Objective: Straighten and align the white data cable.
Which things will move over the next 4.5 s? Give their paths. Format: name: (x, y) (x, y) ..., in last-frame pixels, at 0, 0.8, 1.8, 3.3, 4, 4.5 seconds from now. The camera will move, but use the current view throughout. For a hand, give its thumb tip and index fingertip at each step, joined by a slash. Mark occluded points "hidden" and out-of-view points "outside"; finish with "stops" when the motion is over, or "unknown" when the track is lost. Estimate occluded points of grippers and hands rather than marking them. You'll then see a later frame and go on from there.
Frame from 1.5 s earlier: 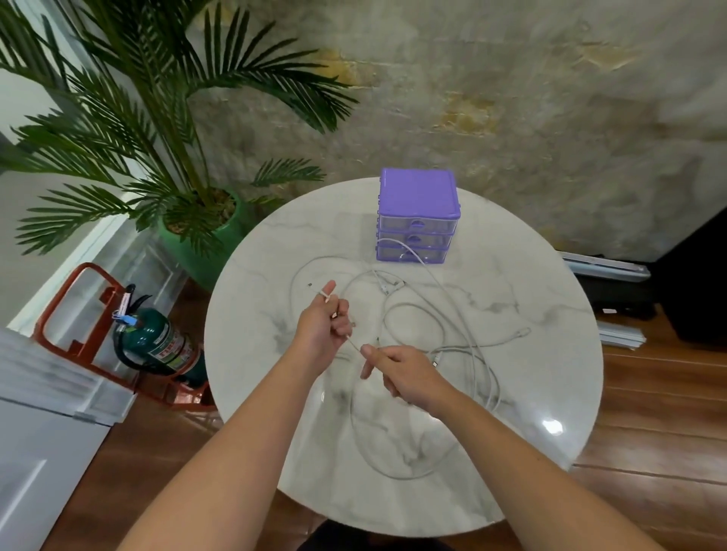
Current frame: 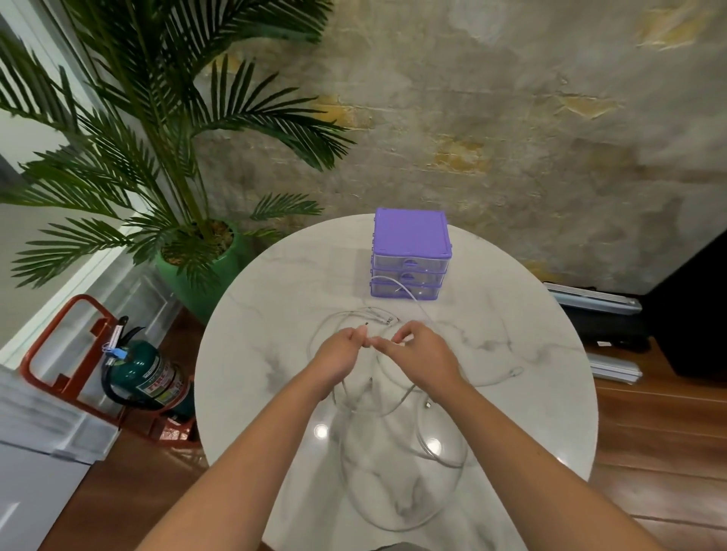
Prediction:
white data cable: (381, 412) (351, 300) (376, 314) (438, 325) (398, 349) (424, 386)
left hand: (363, 322)/(369, 345) (312, 289)/(325, 305) (335, 282)/(338, 288) (379, 330)/(395, 346) (312, 304)/(325, 298) (286, 341)/(301, 342)
right hand: (374, 338)/(398, 345) (390, 338)/(381, 354) (417, 354)/(411, 352) (490, 338)/(465, 333) (430, 355)/(455, 390) (520, 370)/(533, 398)

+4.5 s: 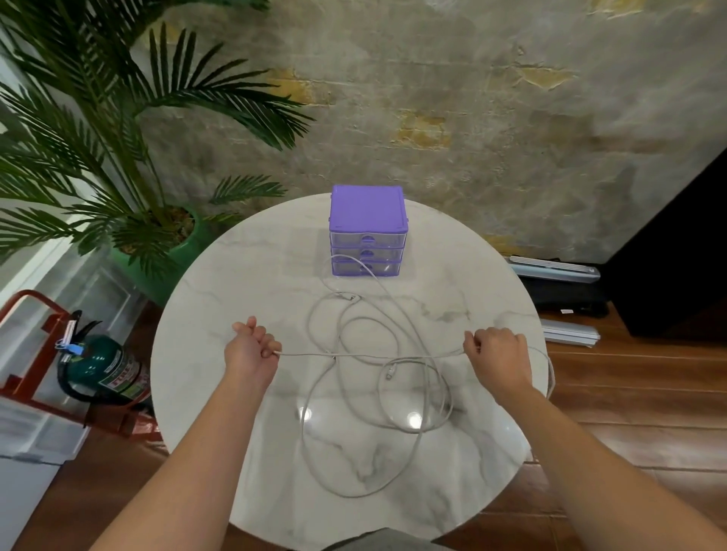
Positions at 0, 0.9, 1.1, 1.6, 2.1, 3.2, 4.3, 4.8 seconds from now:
white data cable: (381, 358) (269, 441) (267, 441) (289, 440) (300, 403) (320, 353) (381, 333) (395, 324)
white data cable: (373, 492) (335, 511) (339, 502) (340, 481) (354, 462) (324, 358) (383, 335) (408, 327)
left hand: (240, 323)/(255, 322) (206, 374)/(218, 368) (212, 368)/(231, 372) (236, 366)/(249, 362) (221, 330)/(240, 316) (182, 327)/(190, 323) (377, 334)/(377, 350) (346, 317)/(347, 336)
right hand: (473, 337)/(484, 362) (284, 446)/(305, 452) (282, 437)/(310, 434) (294, 407)/(286, 390) (297, 374)/(277, 368) (390, 338)/(411, 369) (392, 319)/(394, 346) (446, 325)/(444, 324)

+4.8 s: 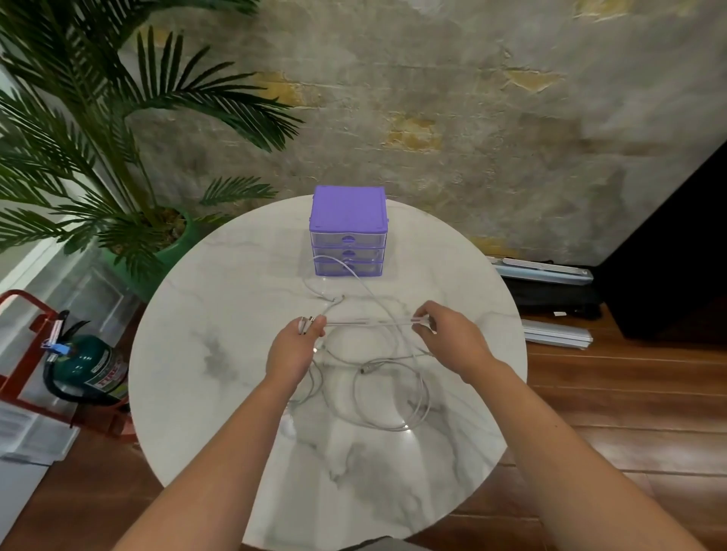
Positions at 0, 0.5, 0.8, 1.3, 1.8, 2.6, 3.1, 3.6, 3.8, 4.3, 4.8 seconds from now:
white data cable: (369, 323) (381, 332) (397, 308) (421, 286) (427, 300) (387, 303) (410, 321) (359, 354) (330, 320) (354, 343) (356, 381)
white data cable: (375, 325) (387, 334) (402, 315) (421, 293) (429, 301) (389, 316) (410, 323) (364, 359) (331, 322) (358, 347) (359, 384)
left hand: (320, 316)/(321, 335) (298, 312)/(305, 329) (306, 307)/(312, 324) (318, 304)/(323, 320) (323, 301)/(328, 319) (376, 290)/(373, 310) (399, 308)/(396, 329) (300, 263)/(309, 292) (283, 270)/(287, 288) (207, 304)/(229, 309) (214, 341)/(233, 350)
right hand: (420, 324)/(418, 323) (453, 344)/(456, 352) (474, 308)/(481, 316) (512, 294)/(493, 294) (528, 287)/(516, 298) (396, 305)/(401, 318) (424, 301)/(416, 324) (388, 316)/(383, 338) (332, 323)/(333, 347) (441, 333)/(453, 372) (451, 352)/(463, 374)

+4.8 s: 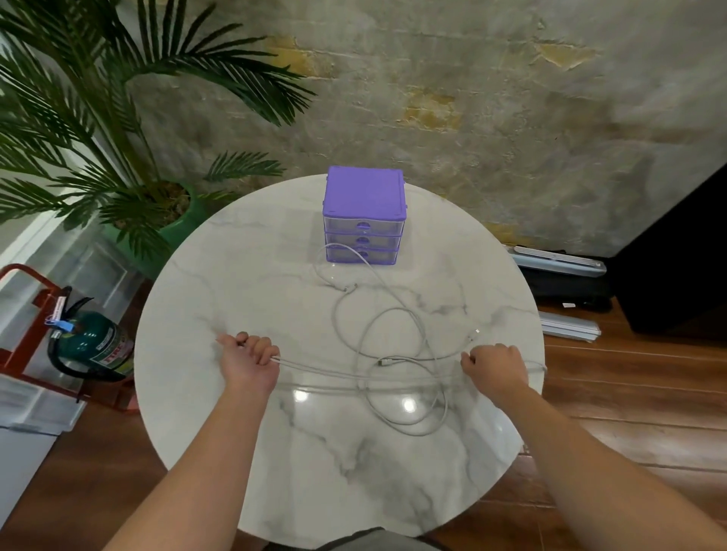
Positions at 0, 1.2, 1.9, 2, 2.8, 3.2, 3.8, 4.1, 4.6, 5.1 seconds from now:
white data cable: (369, 376) (324, 373) (332, 365) (328, 363) (338, 359) (343, 352) (303, 339) (301, 335) (316, 327) (345, 313)
white data cable: (373, 379) (326, 370) (331, 358) (327, 350) (337, 342) (343, 349) (303, 334) (303, 334) (322, 330) (346, 315)
white data cable: (403, 424) (391, 419) (372, 407) (372, 408) (355, 313) (360, 321) (309, 329) (307, 335) (328, 330) (348, 314)
left hand: (222, 330)/(242, 341) (248, 309)/(258, 307) (252, 285)/(280, 282) (251, 283)/(278, 278) (218, 284)/(234, 294) (206, 280)/(225, 297) (226, 277)/(244, 289) (215, 282)/(234, 293) (201, 270)/(219, 284) (349, 321)/(339, 343)
right hand: (468, 349)/(480, 373) (342, 352)/(346, 348) (311, 320)/(302, 314) (311, 328)/(302, 323) (376, 307)/(378, 315) (386, 311)/(382, 316) (310, 334)/(304, 337) (312, 330)/(338, 352) (374, 307)/(387, 338) (356, 301)/(358, 325)

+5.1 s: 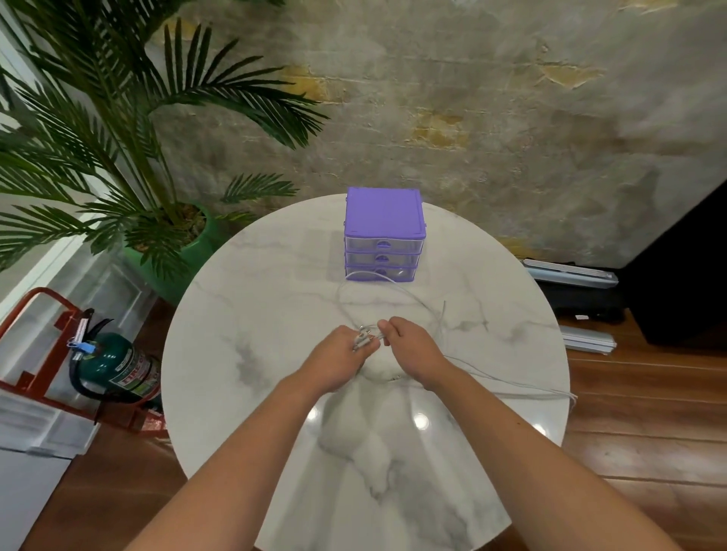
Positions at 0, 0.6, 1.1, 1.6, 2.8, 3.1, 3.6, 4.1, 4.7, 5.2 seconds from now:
white data cable: (373, 332) (399, 339) (408, 331) (410, 337) (385, 314) (385, 310) (373, 295) (377, 264) (388, 299) (379, 319)
white data cable: (374, 334) (401, 341) (411, 335) (414, 341) (387, 316) (389, 312) (377, 301) (379, 267) (390, 296) (383, 324)
white data cable: (376, 333) (404, 340) (430, 325) (437, 342) (391, 315) (393, 312) (381, 296) (383, 266) (391, 293) (387, 324)
left hand: (377, 340)/(370, 362) (369, 323)/(372, 340) (353, 321)/(358, 333) (352, 322)/(359, 333) (361, 309)/(366, 320) (326, 295)/(332, 303) (299, 291)/(309, 303) (338, 299)/(347, 320) (391, 308)/(386, 315) (373, 294)/(369, 298)
right hand: (383, 320)/(386, 343) (442, 354)/(423, 355) (474, 300)/(471, 300) (498, 292)/(489, 293) (392, 301)/(397, 330) (427, 332)/(433, 341) (431, 288)/(430, 316) (426, 306)/(422, 322) (427, 331)/(406, 338) (473, 366)/(461, 375)

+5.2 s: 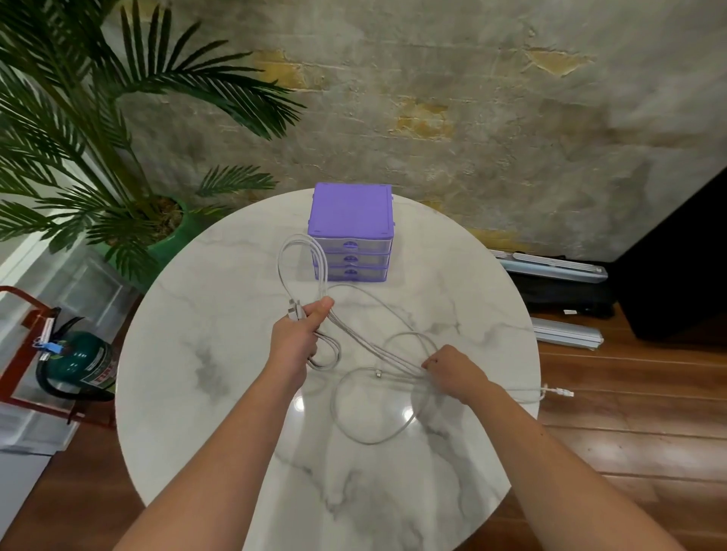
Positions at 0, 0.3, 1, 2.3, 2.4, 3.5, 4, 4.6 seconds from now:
white data cable: (341, 325) (343, 321) (351, 299) (370, 310) (372, 309) (386, 299) (403, 298) (388, 312)
white data cable: (344, 329) (345, 327) (354, 304) (373, 320) (375, 318) (388, 301) (408, 301) (390, 316)
white data cable: (349, 329) (349, 324) (357, 296) (380, 291) (382, 289) (387, 293) (413, 299) (392, 314)
left hand: (330, 300)/(328, 304) (325, 295)/(326, 295) (304, 289)/(303, 291) (316, 304)/(315, 301) (315, 304)/(313, 301) (395, 319)/(388, 322) (333, 285)/(334, 302) (377, 298)/(365, 320)
right hand: (440, 372)/(428, 381) (353, 360)/(366, 360) (424, 301)/(415, 309) (470, 298)/(454, 302) (465, 307)/(451, 313) (414, 302)/(405, 308) (482, 311)/(474, 341) (394, 322)/(386, 301)

